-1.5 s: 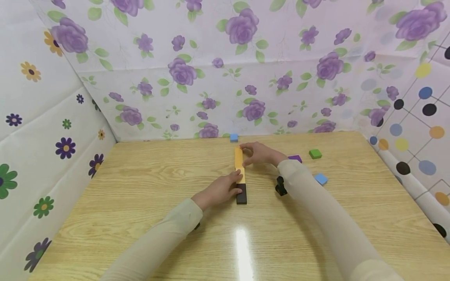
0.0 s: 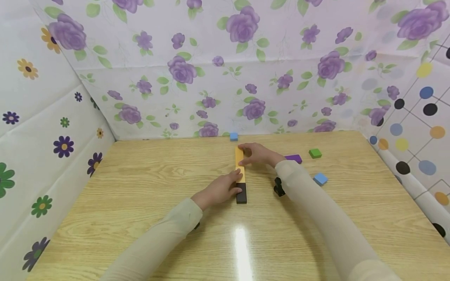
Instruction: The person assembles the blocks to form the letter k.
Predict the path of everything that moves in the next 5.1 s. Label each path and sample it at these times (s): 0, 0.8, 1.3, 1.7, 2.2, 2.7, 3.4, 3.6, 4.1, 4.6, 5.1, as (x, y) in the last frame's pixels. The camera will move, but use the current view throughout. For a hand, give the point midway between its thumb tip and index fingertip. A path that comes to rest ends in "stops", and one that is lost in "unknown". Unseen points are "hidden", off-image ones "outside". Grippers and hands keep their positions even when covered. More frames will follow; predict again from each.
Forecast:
right hand: (235, 154) (237, 147) (234, 138) (231, 136) (233, 136) (231, 137) (232, 137) (233, 137) (236, 137) (239, 140) (238, 141)

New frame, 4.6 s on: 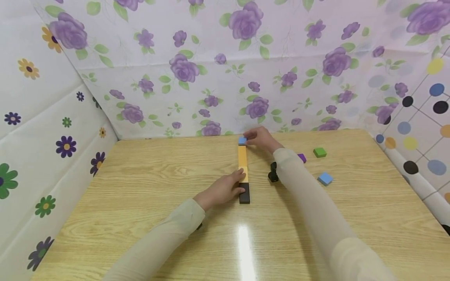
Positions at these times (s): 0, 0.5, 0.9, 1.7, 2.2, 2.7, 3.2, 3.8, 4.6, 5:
right hand: (242, 139) (241, 140) (240, 139) (238, 140) (239, 140) (241, 136) (248, 127) (258, 125) (270, 128) (277, 132)

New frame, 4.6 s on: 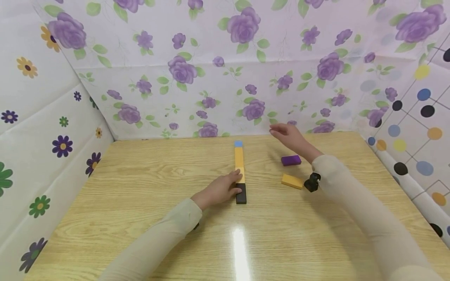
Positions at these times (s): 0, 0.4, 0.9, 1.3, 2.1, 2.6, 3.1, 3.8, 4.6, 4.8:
purple rectangular block: (291, 160) (291, 160) (291, 160) (291, 160) (291, 160) (289, 161) (286, 159) (281, 160) (272, 164) (269, 168)
right hand: (267, 129) (273, 134) (282, 143) (288, 149) (288, 159) (287, 159) (284, 158) (278, 159) (270, 164) (267, 166)

